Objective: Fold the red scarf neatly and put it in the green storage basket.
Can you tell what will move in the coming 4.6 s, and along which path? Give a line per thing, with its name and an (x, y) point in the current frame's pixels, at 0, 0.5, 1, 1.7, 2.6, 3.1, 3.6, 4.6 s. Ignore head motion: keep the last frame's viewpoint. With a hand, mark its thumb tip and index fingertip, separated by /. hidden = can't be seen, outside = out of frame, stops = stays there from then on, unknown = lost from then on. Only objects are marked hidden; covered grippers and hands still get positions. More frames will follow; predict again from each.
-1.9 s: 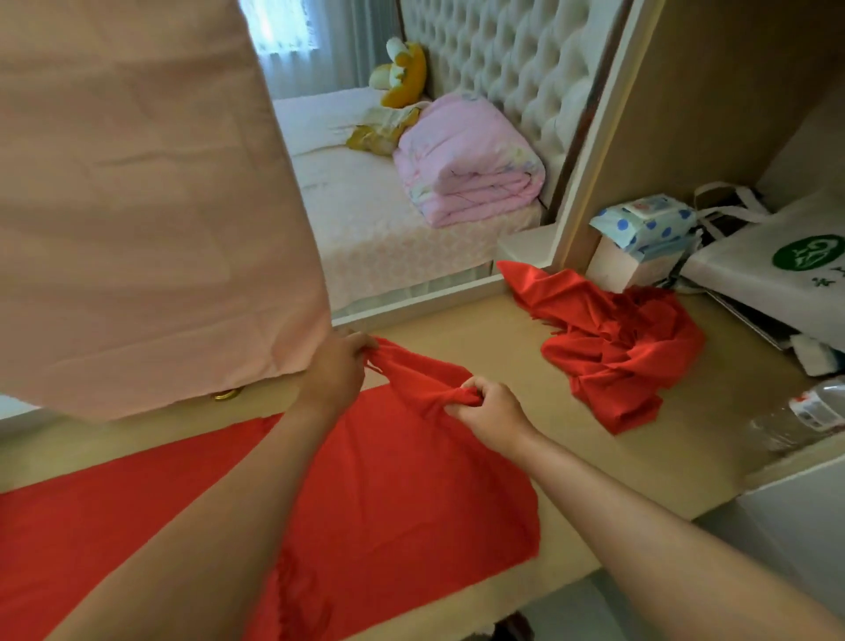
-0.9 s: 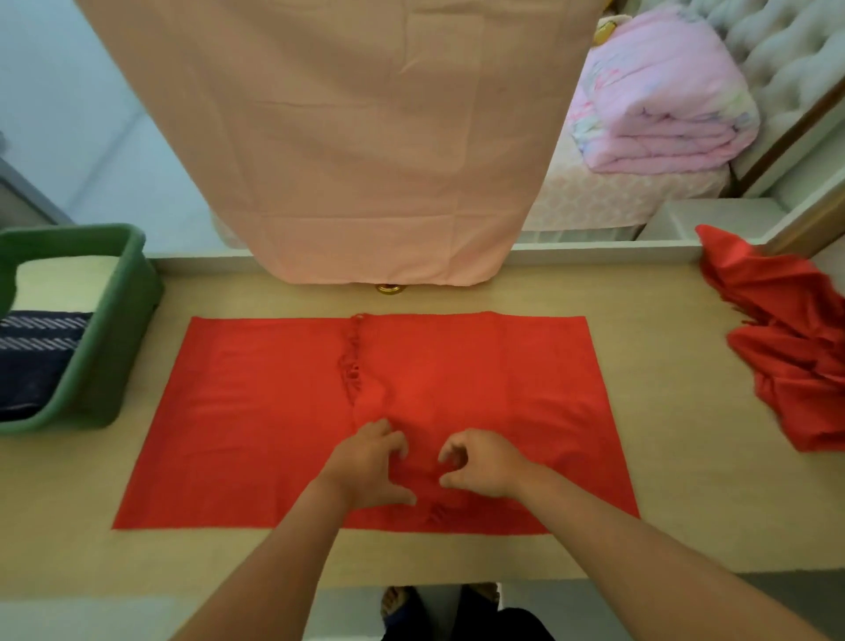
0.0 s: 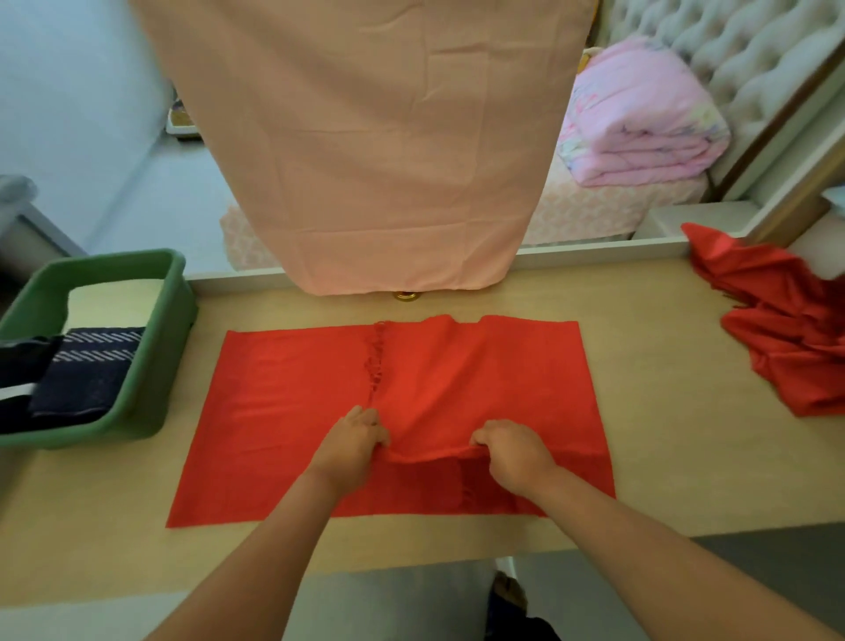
red fringed scarf: (403, 416) (385, 422) (404, 425) (411, 407) (398, 403) (402, 402) (399, 410) (419, 406)
left hand: (359, 460)/(380, 457) (360, 451)/(366, 456) (402, 362)/(405, 334) (394, 320)/(395, 319) (351, 369)/(334, 348) (390, 393)/(378, 380) (392, 452)/(371, 421) (375, 443)/(372, 428)
right hand: (500, 454)/(469, 444) (480, 460)/(462, 460) (489, 363)/(492, 333) (495, 342)/(498, 314) (504, 358)/(518, 332) (497, 395)/(503, 371) (568, 457)/(577, 421) (478, 496)/(483, 456)

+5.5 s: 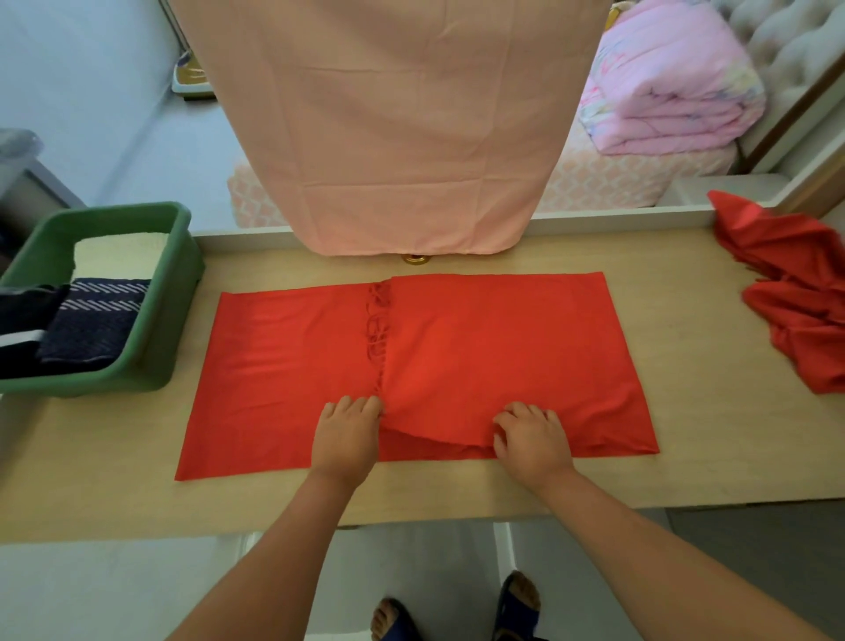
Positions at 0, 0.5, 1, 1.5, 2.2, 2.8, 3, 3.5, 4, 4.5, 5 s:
red fringed scarf: (413, 370) (404, 370) (399, 370) (412, 375) (440, 373) (464, 300) (475, 296) (449, 366) (363, 373) (362, 377) (363, 369)
left hand: (372, 425)/(374, 424) (401, 442)/(402, 444) (402, 422)/(411, 417) (450, 418)/(430, 422) (591, 381)/(593, 374) (620, 297)/(633, 299) (615, 286)/(617, 291) (483, 273)/(488, 270) (345, 318)/(362, 302) (379, 303)/(368, 305) (355, 290)/(353, 285)
right hand: (501, 442)/(501, 430) (485, 450)/(482, 443) (493, 421)/(488, 409) (618, 441)/(604, 432) (661, 421)/(654, 417) (654, 401)/(667, 404) (658, 388)/(671, 392) (552, 371)/(549, 365) (392, 398)/(391, 377) (441, 358)/(427, 349) (448, 338)/(440, 314)

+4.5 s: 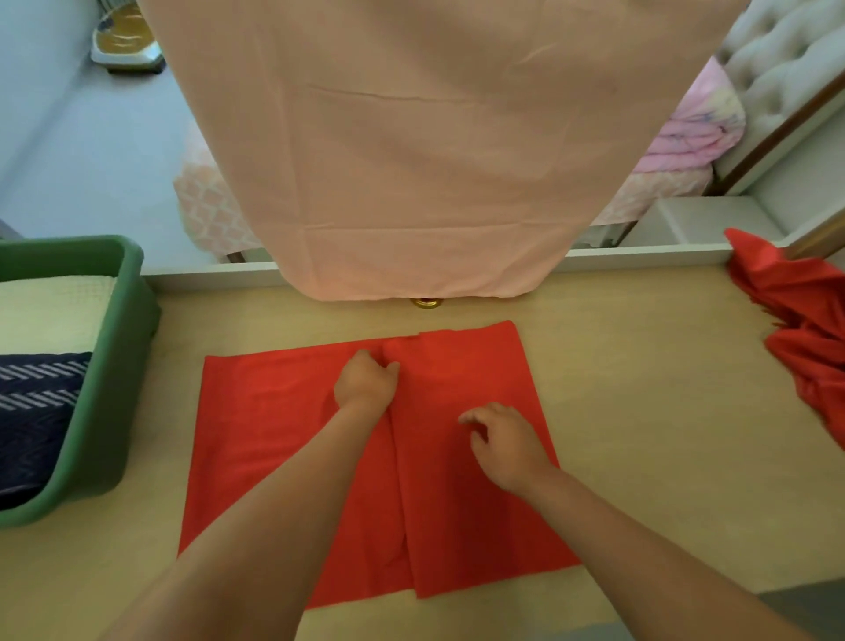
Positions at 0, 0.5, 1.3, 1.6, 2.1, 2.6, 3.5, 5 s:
red fringed scarf: (380, 460) (378, 446) (398, 437) (384, 457) (351, 478) (337, 495) (462, 423) (477, 512)
left hand: (394, 363)/(378, 362) (363, 345)/(359, 339) (438, 511)/(409, 429) (377, 463)/(365, 421) (196, 493)/(166, 487) (194, 494)/(187, 504) (536, 460)/(524, 466) outside/(418, 611)
right hand: (477, 435)/(458, 422) (477, 403)/(464, 372) (458, 466)/(472, 424) (403, 434)/(395, 390) (230, 381)/(214, 380) (221, 370)/(215, 369) (529, 353)/(512, 348) outside/(503, 556)

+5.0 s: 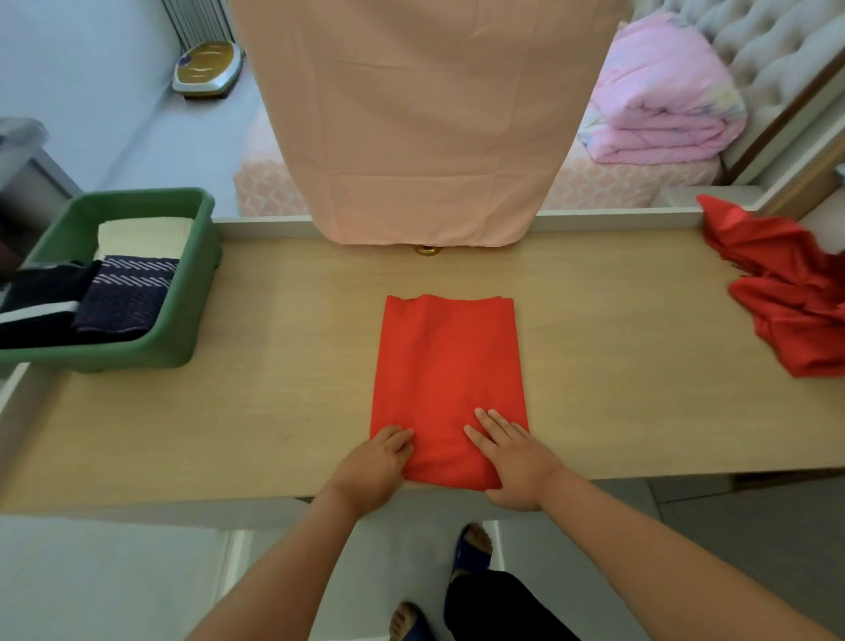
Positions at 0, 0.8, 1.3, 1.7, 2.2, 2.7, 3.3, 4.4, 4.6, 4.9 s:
red fringed scarf: (449, 390) (461, 379) (463, 362) (463, 355) (462, 348) (467, 327) (466, 331) (446, 342) (446, 341) (449, 327)
left hand: (390, 501)/(400, 461) (410, 442)/(425, 420) (419, 369)/(405, 350) (455, 383)/(459, 360) (417, 394)/(424, 358) (413, 301)/(401, 293) (450, 338)/(450, 316) (449, 369)/(444, 330) (454, 372)/(444, 330) (442, 385)/(440, 327)
right hand: (486, 488)/(466, 420) (514, 402)/(515, 408) (514, 367)/(514, 343) (476, 401)/(474, 357) (503, 373)/(492, 357) (518, 320)/(522, 291) (486, 341)/(486, 312) (482, 367)/(454, 348) (475, 377)/(451, 353) (461, 341)/(454, 331)

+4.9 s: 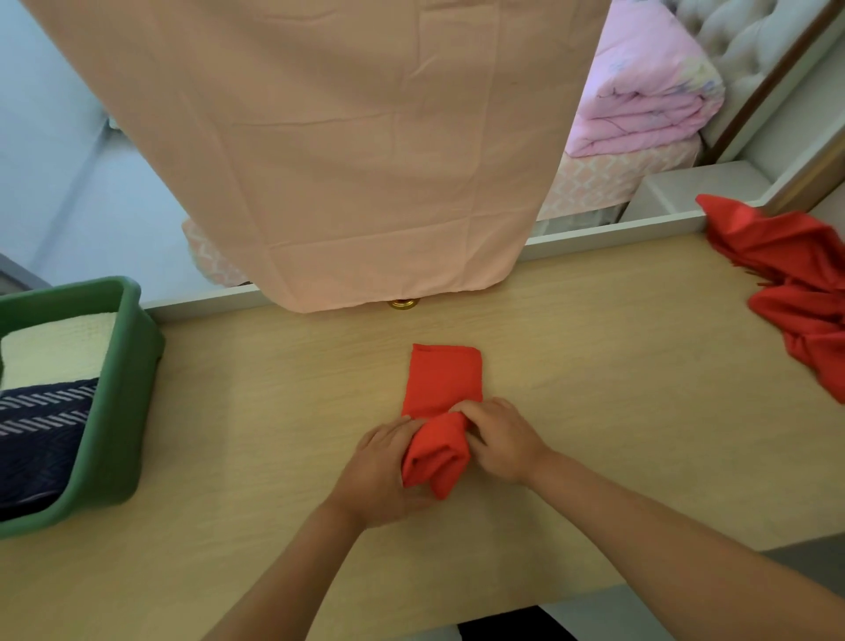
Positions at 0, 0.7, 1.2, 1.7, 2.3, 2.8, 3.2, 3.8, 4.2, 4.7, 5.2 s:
red fringed scarf: (441, 416) (441, 436) (429, 438) (413, 398) (407, 376) (406, 388) (375, 446) (269, 553) (193, 462) (231, 498) (245, 508)
left hand: (443, 501)/(431, 418) (405, 404)/(397, 373) (434, 452)/(422, 401) (386, 458)/(404, 415) (383, 365)/(389, 334) (400, 359)/(385, 350) (374, 410)/(361, 406) (266, 543)/(262, 472) (198, 472)/(203, 448) (237, 548)/(234, 530) (242, 494)/(240, 445)
right hand: (459, 432)/(448, 415) (452, 426)/(443, 401) (468, 513)/(440, 436) (444, 408)/(446, 401) (414, 343)/(424, 335) (408, 359)/(407, 348) (376, 419)/(375, 384) (278, 528)/(279, 494) (235, 466)/(236, 432) (243, 501)/(254, 488) (257, 510)/(264, 453)

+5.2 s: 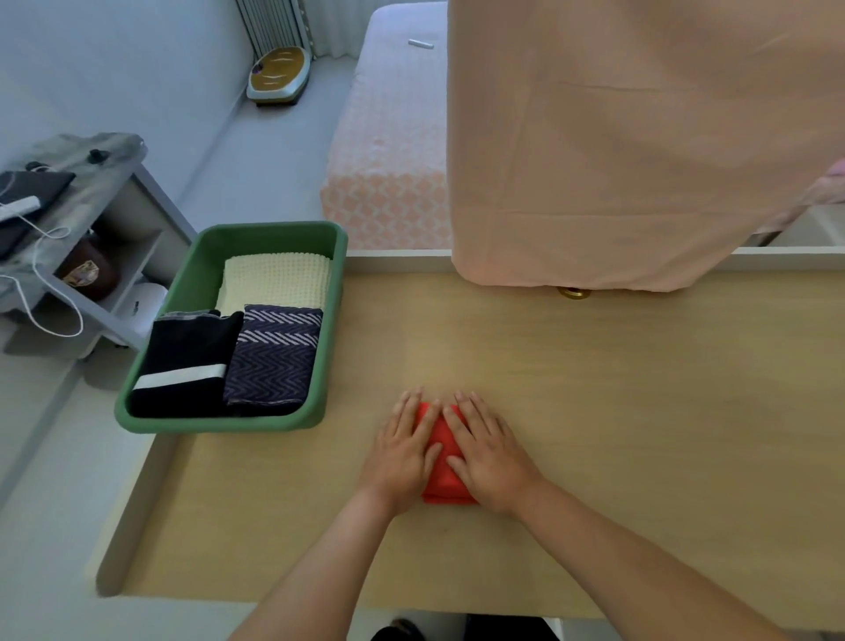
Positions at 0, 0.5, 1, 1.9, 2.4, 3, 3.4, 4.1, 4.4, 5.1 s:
red fringed scarf: (446, 456) (451, 449) (385, 344) (208, 269) (208, 274) (210, 271) (183, 262) hidden hidden hidden
left hand: (442, 442)/(432, 396) (450, 444)/(420, 412) (376, 338)/(336, 291) (200, 282)/(191, 250) (217, 281)/(226, 244) (206, 283)/(219, 239) (287, 247)/(293, 225) outside outside outside
right hand: (447, 461)/(450, 409) (453, 475)/(459, 400) (392, 379)/(419, 292) (238, 296)/(249, 248) (229, 271)/(232, 237) (231, 278)/(241, 243) (294, 237)/(306, 224) outside outside outside

